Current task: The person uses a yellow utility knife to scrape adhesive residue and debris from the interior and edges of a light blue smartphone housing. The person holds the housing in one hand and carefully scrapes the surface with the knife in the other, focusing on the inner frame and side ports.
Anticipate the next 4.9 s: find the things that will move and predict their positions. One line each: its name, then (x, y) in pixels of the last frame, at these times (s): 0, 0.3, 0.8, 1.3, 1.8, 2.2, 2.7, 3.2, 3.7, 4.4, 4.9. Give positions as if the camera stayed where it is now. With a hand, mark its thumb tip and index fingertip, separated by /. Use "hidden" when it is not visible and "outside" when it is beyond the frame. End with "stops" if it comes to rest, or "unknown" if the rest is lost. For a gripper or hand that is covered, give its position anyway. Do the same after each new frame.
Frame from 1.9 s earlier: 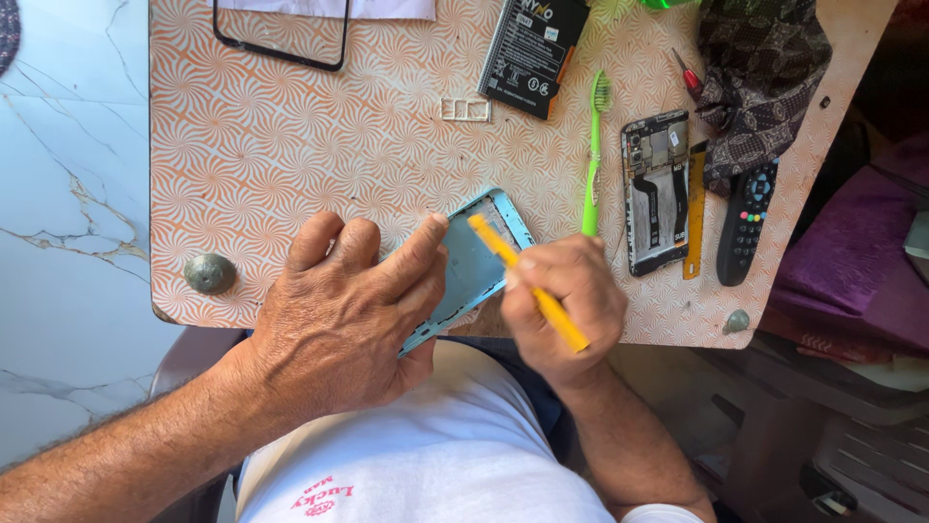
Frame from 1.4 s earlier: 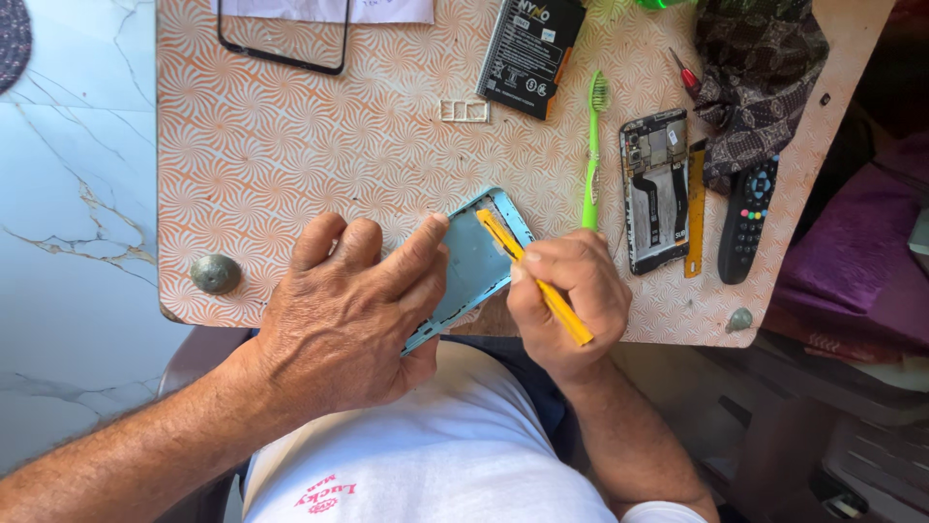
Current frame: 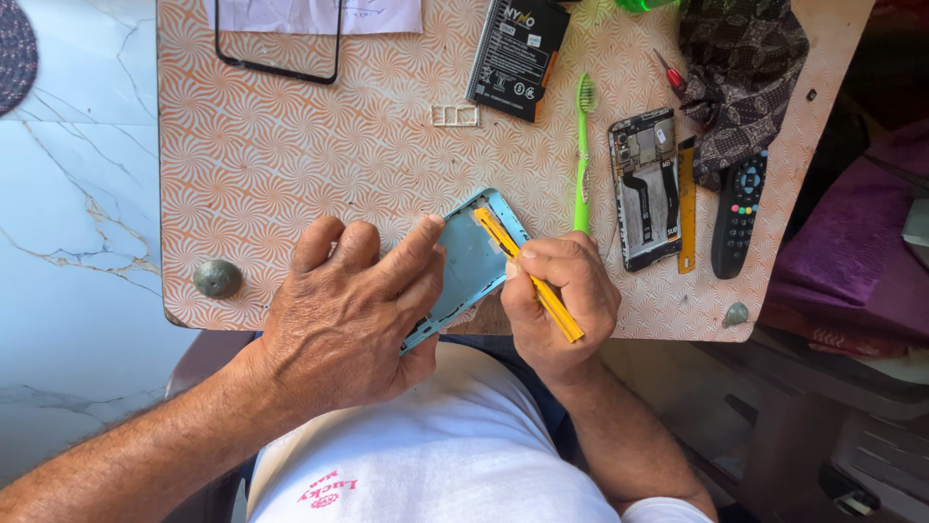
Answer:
left hand: (415, 343)/(423, 260) (414, 343)/(424, 261) (415, 343)/(423, 260) (416, 343)/(424, 261) (416, 343)/(424, 261) (415, 343)/(423, 261) (416, 345)/(423, 263) (417, 341)/(427, 259) (420, 336)/(416, 271) stops

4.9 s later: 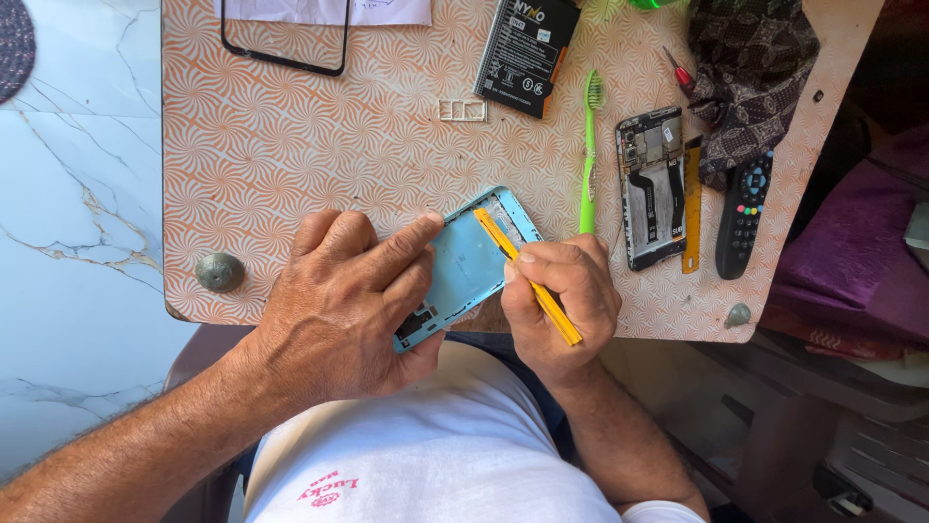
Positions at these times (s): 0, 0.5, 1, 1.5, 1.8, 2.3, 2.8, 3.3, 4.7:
yellow utility knife: (527, 276) (535, 272) (517, 284) (529, 275) (528, 275) (515, 282) (525, 274) (518, 281) (498, 300)
light blue smartphone housing: (449, 269) (447, 267) (450, 266) (447, 266) (446, 266) (448, 265) (446, 267) (450, 267) (486, 255)
left hand: (421, 339)/(416, 268) (421, 335)/(417, 264) (421, 337)/(417, 264) (421, 336)/(416, 265) (419, 334)/(414, 264) (422, 334)/(417, 264) (420, 334)/(416, 265) (425, 329)/(420, 257) (491, 312)/(485, 288)
right hand: (508, 263)/(528, 262) (521, 255)/(539, 253) (502, 276)/(518, 274) (511, 265)/(531, 260) (514, 263)/(531, 260) (498, 271)/(515, 270) (504, 265)/(524, 258) (499, 269)/(518, 266) (495, 319)/(473, 298)

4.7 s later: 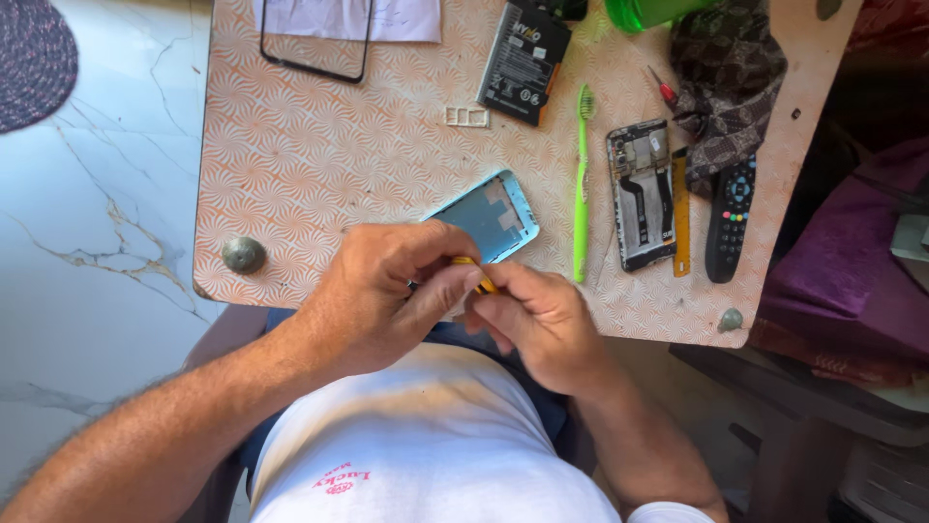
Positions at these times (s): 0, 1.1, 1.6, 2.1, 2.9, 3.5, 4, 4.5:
yellow utility knife: (483, 280) (509, 302) (496, 277) (531, 271) (546, 271) (551, 290) (538, 285) (492, 270)
light blue smartphone housing: (467, 228) (467, 228) (467, 228) (443, 241) (431, 242) stops
left hand: (475, 281)/(470, 264) (457, 250)/(469, 248) (476, 280)/(467, 250) (428, 325)/(412, 243) (410, 316)/(410, 237) stops
right hand: (482, 302)/(464, 288) (536, 378)/(520, 295) (503, 280)/(494, 282) (541, 262)/(518, 261) (583, 280)/(544, 252) (538, 291)/(521, 275) (508, 264)/(518, 252) (461, 252)/(472, 243)

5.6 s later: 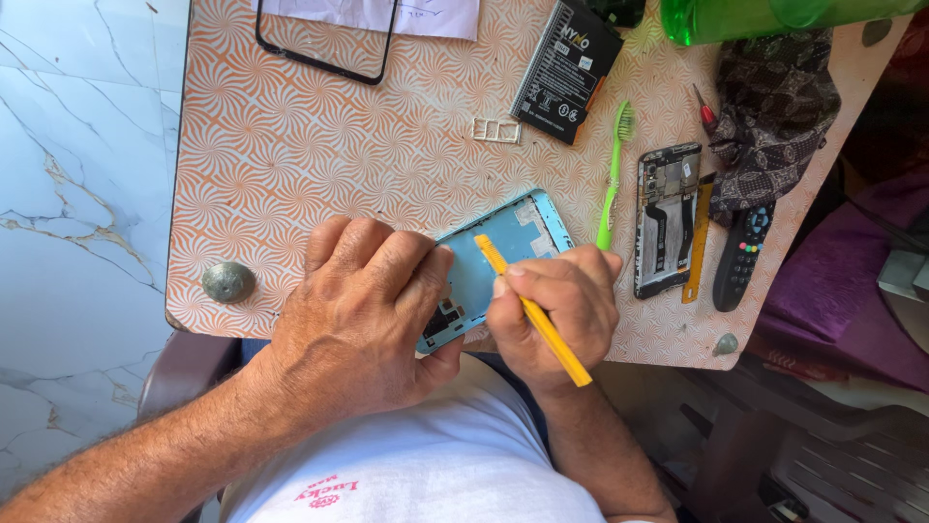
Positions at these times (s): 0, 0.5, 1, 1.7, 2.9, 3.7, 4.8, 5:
yellow utility knife: (533, 309) (527, 311) (533, 310) (533, 308) (545, 305) (557, 300) (544, 300) (537, 304)
left hand: (443, 343)/(445, 251) (442, 351)/(446, 229) stops
right hand: (495, 278)/(518, 277) (490, 282)/(510, 279) (495, 277)/(514, 274) (495, 278)/(516, 275) (505, 280)/(528, 271) (530, 262)/(544, 260) (515, 267)/(534, 266) (506, 278)/(525, 275)

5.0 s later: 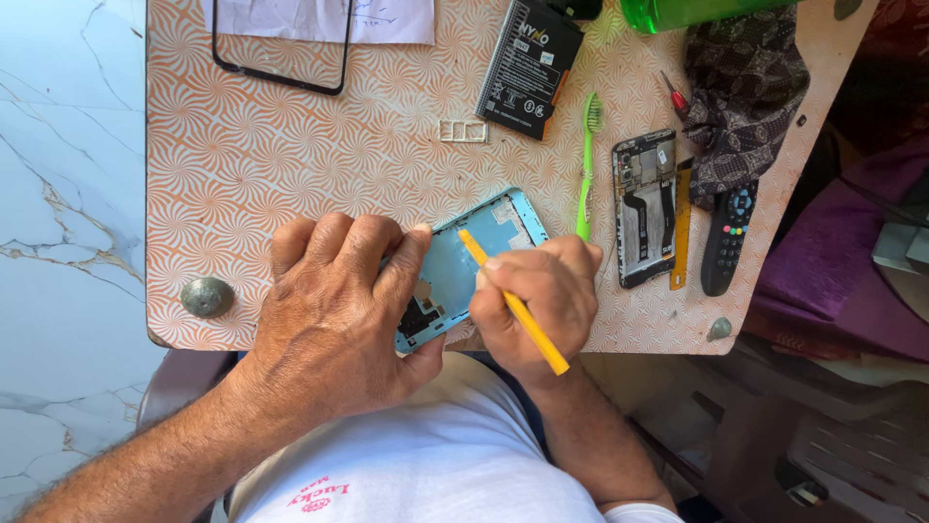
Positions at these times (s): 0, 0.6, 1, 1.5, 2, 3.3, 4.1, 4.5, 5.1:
yellow utility knife: (512, 301) (497, 311) (507, 307) (505, 305) (507, 303) (535, 289) (557, 284) (545, 288) (556, 283)
right hand: (482, 276)/(498, 272) (461, 287)/(480, 283) (473, 276)/(490, 273) (470, 278)/(487, 271) (473, 283)/(493, 277) (502, 256)/(522, 255) (530, 249)/(545, 248) (514, 261)/(533, 256) (529, 249)/(548, 249)

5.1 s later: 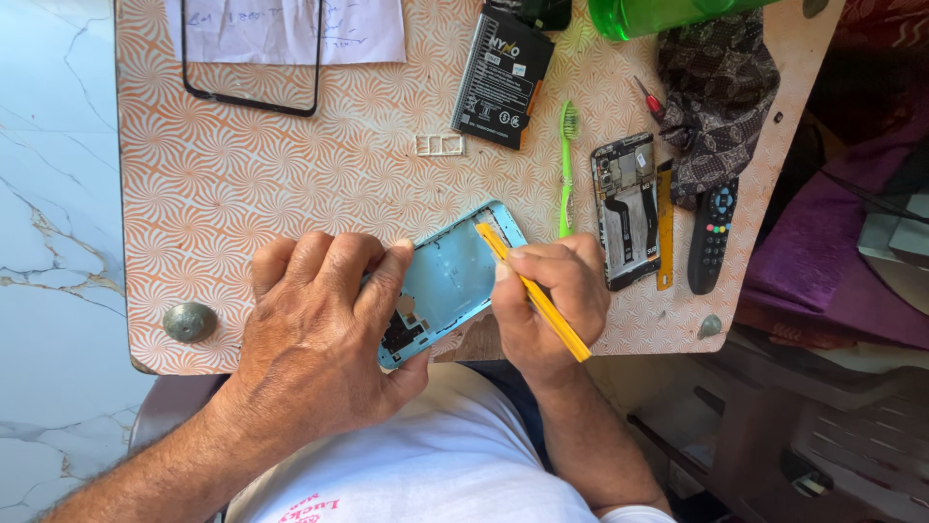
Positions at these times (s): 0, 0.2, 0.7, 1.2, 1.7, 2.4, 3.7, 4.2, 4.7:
left hand: (418, 362)/(400, 248) (423, 359)/(416, 243) (432, 349)/(442, 225) (429, 352)/(441, 228) stops
right hand: (504, 259)/(520, 258) (503, 258)/(520, 258) (515, 270)/(533, 267) (515, 270)/(531, 269) (503, 276)/(521, 274) (497, 277)/(515, 275) (500, 277)/(516, 277) (513, 269)/(527, 267) (498, 279)/(515, 277)

